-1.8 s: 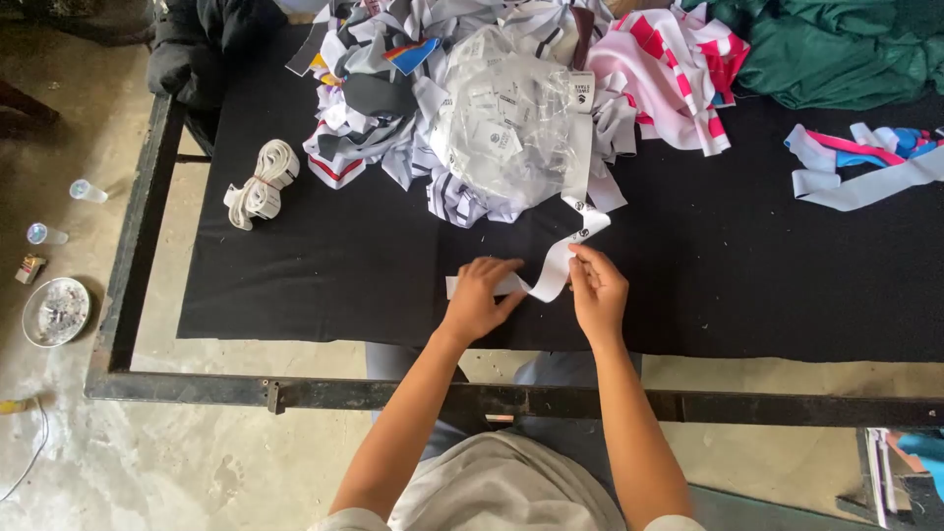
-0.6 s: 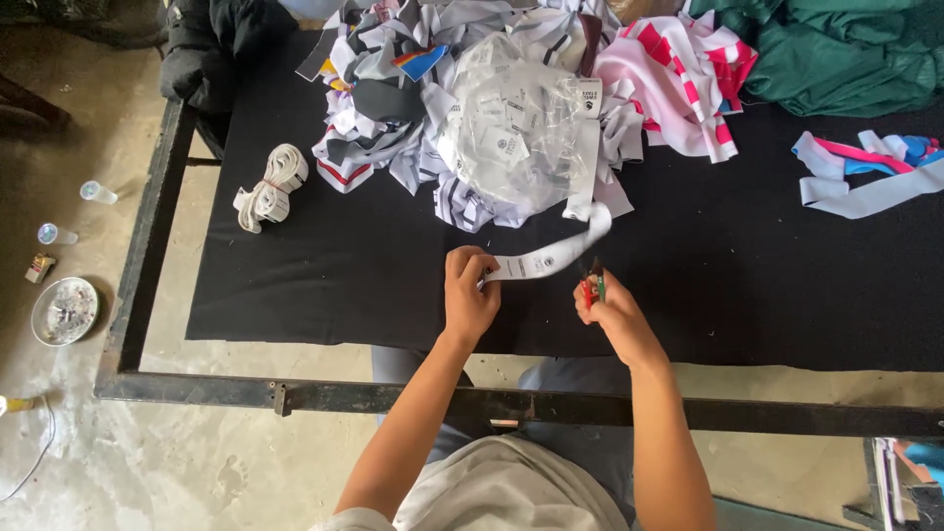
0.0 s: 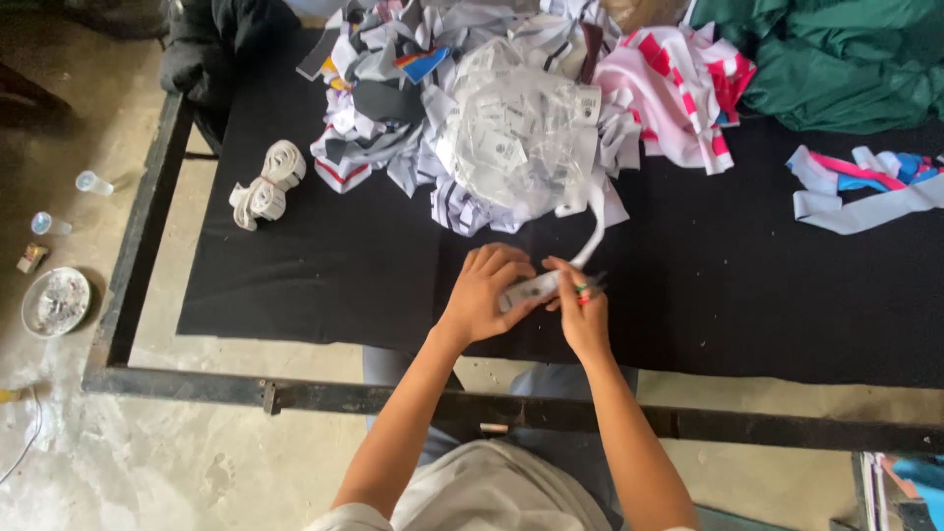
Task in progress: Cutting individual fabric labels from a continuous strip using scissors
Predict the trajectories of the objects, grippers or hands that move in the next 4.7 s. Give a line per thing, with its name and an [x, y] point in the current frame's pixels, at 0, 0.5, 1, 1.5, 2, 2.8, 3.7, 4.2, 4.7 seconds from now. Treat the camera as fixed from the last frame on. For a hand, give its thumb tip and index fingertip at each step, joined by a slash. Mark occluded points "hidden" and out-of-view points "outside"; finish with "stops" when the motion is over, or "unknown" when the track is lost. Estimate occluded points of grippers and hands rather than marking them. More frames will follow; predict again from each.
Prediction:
white printed label strip: [593, 243] [605, 230] [602, 229] [604, 224] [602, 235] [554, 224] [554, 224] [564, 231] [582, 253]
red-handled thread snips: [587, 289] [593, 283] [587, 284] [587, 282] [569, 275] [594, 108] [583, 227] [576, 291] [525, 294]
clear plastic bag of labels: [509, 133] [509, 123] [505, 128] [500, 122] [501, 120] [509, 113] [504, 122] stops
left hand: [541, 303]/[532, 277] [490, 175]/[491, 162] [510, 219]/[537, 120] [503, 200]/[510, 133] [491, 173]/[526, 147] [490, 164]/[472, 118] [504, 225]/[502, 215] [504, 277]/[496, 249] [518, 274]/[519, 272]
right hand: [565, 274]/[551, 259] [571, 269]/[558, 259] [566, 270]/[553, 261] [564, 267]/[553, 256] [574, 278]/[594, 233] [568, 113]/[558, 100] [552, 185]/[539, 183] [563, 275]/[557, 267] [538, 290]/[519, 256]

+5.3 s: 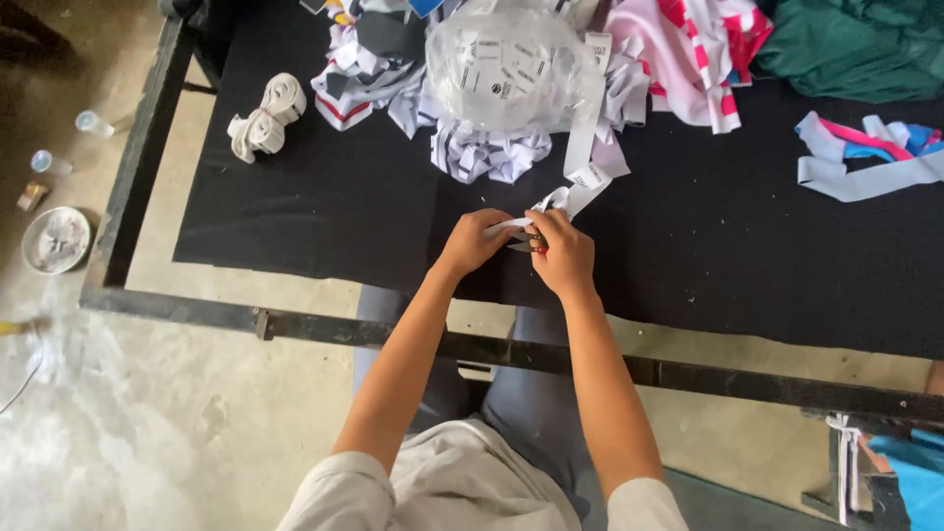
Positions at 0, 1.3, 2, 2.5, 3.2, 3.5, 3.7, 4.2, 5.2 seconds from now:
white printed label strip: [587, 183] [565, 189] [576, 174] [571, 175] [565, 174] [565, 173] [576, 167] [578, 168] [639, 187]
red-handled thread snips: [531, 245] [555, 249] [553, 246] [541, 253] [555, 246] [571, 236] [600, 234] [596, 234] [660, 248]
left hand: [514, 230]/[515, 224] [502, 261]/[497, 219] [509, 224]/[509, 210] [505, 224]/[504, 223] [513, 231]/[510, 233] [514, 237]/[512, 232] [512, 235]/[510, 232] [510, 233]/[508, 232] [474, 207]/[475, 208]
right hand: [533, 235]/[526, 216] [538, 233]/[534, 222] [535, 231]/[538, 201] [520, 242]/[518, 215] [535, 240]/[531, 211] [539, 231]/[530, 202] [570, 220]/[574, 181] [564, 228]/[562, 199] [640, 225]/[653, 198]

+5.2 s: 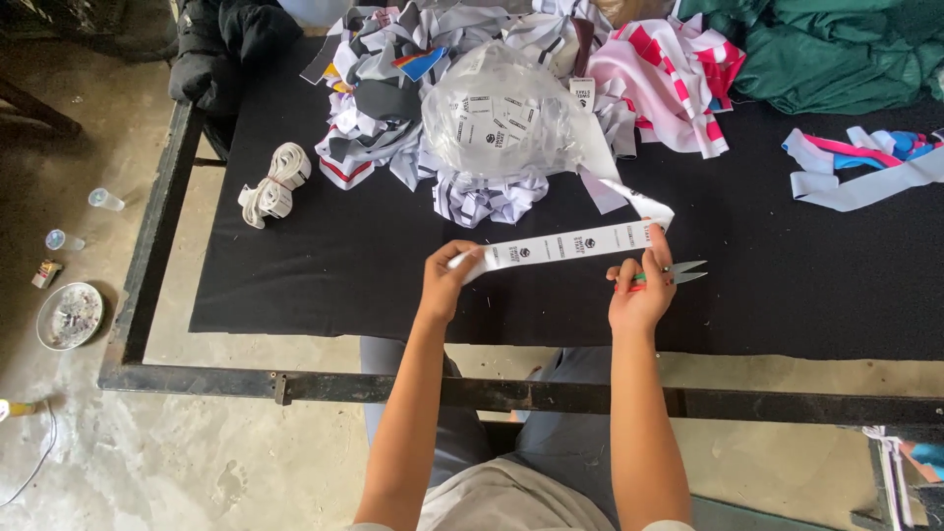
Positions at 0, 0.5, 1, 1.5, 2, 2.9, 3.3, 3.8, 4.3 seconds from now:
white printed label strip: [642, 221] [637, 218] [620, 264] [545, 264] [492, 253] [555, 227] [557, 233] [579, 235] [578, 220]
red-handled thread snips: [668, 274] [684, 271] [691, 287] [525, 394] [552, 373] [618, 234] [618, 242] [638, 253] [623, 258]
left hand: [481, 251]/[482, 252] [456, 235]/[458, 236] [489, 249]/[478, 233] [521, 226]/[561, 247] [508, 246]/[520, 245] [516, 258]/[527, 233] [510, 268]/[517, 251] [500, 270]/[515, 263] [486, 247]/[486, 226]
right hand: [645, 253]/[655, 226] [663, 249]/[670, 217] [632, 265]/[634, 247] [508, 371]/[488, 366] [521, 388]/[512, 365] [579, 231]/[582, 221] [580, 238]/[584, 218] [606, 241]/[619, 233] [601, 238]/[618, 225]

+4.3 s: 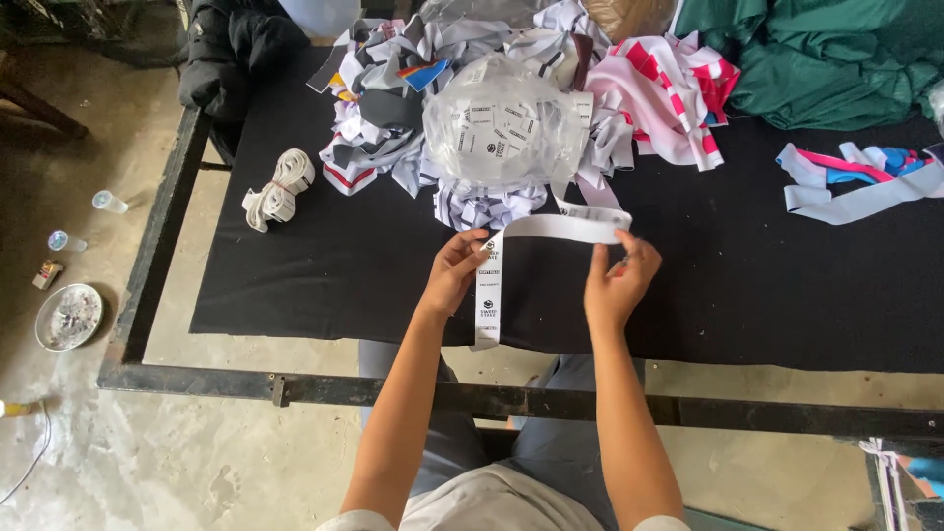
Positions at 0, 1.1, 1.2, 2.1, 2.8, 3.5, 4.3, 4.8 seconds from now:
white printed label strip: [575, 227] [600, 231] [611, 228] [615, 241] [613, 204] [604, 212] stops
red-handled thread snips: [619, 265] [660, 250] [672, 250] [627, 265] [557, 268] [553, 268] [570, 267] [585, 259]
left hand: [485, 252]/[485, 232] [498, 267]/[504, 251] [493, 261]/[501, 248] [514, 275]/[509, 269] [516, 323]/[509, 281] [495, 268]/[483, 226] [532, 290]/[530, 266] [527, 295]/[523, 290]
right hand: [598, 245]/[614, 233] [628, 237]/[646, 210] [648, 238]/[662, 210] [618, 250]/[625, 238] [541, 265]/[540, 236] [539, 266]/[538, 236] [546, 263]/[541, 240] [557, 261]/[553, 238]

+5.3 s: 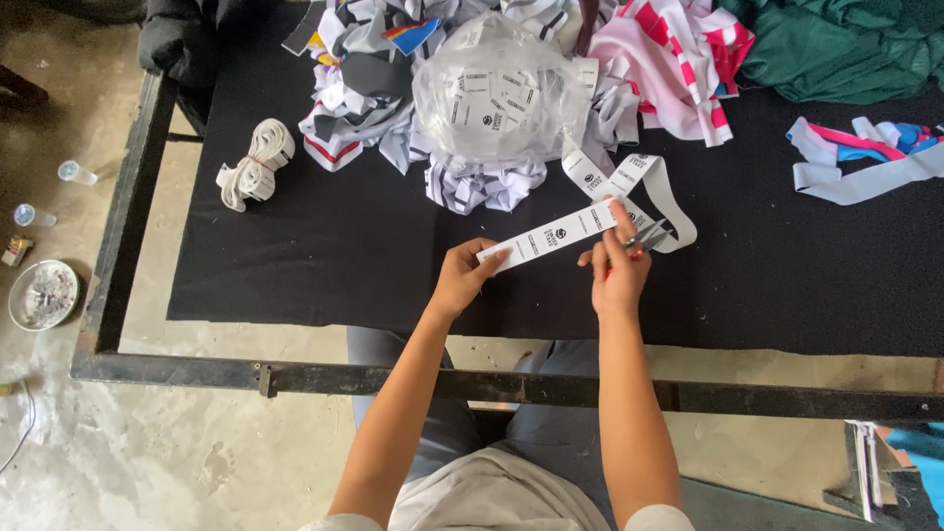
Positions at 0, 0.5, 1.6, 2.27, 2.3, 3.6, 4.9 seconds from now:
white printed label strip: [617, 189] [618, 207] [625, 208] [612, 202] [611, 203] [606, 196] [603, 193]
red-handled thread snips: [642, 240] [644, 245] [616, 244] [519, 278] [516, 279] [540, 273] [540, 250]
left hand: [507, 253]/[506, 256] [491, 221]/[494, 227] [536, 259]/[533, 235] [487, 232]/[479, 216] [486, 231]/[477, 215] [514, 264]/[505, 242] [498, 246]/[489, 217]
right hand: [604, 232]/[614, 205] [628, 231]/[640, 202] [599, 235]/[627, 217] [516, 273]/[510, 232] [513, 274]/[505, 232] [522, 271]/[516, 245] [538, 253]/[535, 247]

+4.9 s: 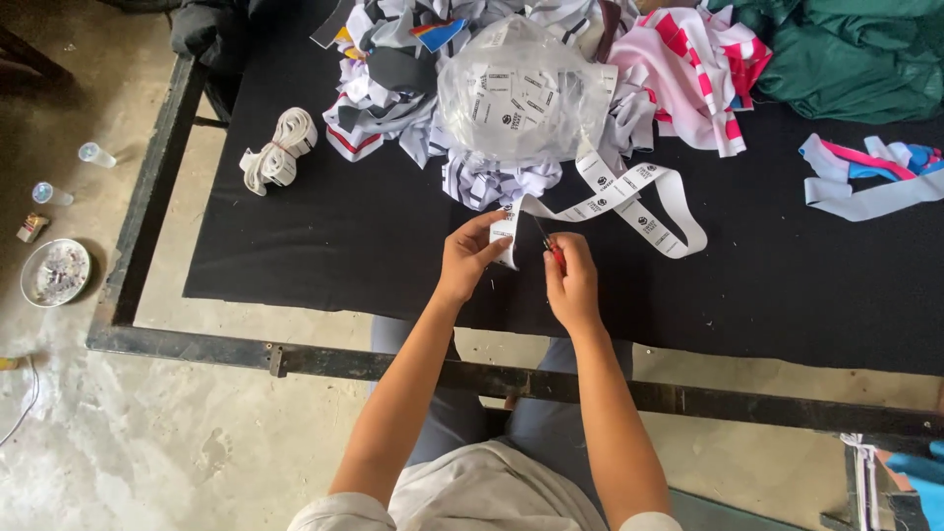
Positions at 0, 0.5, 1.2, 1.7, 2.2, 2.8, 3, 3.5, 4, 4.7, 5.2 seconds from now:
left hand: [511, 240]/[504, 211] [517, 247]/[514, 223] [520, 249]/[520, 226] [529, 257]/[529, 229] [526, 265]/[528, 240] stops
right hand: [549, 248]/[547, 242] [566, 243]/[558, 255] [554, 245]/[551, 263] stops

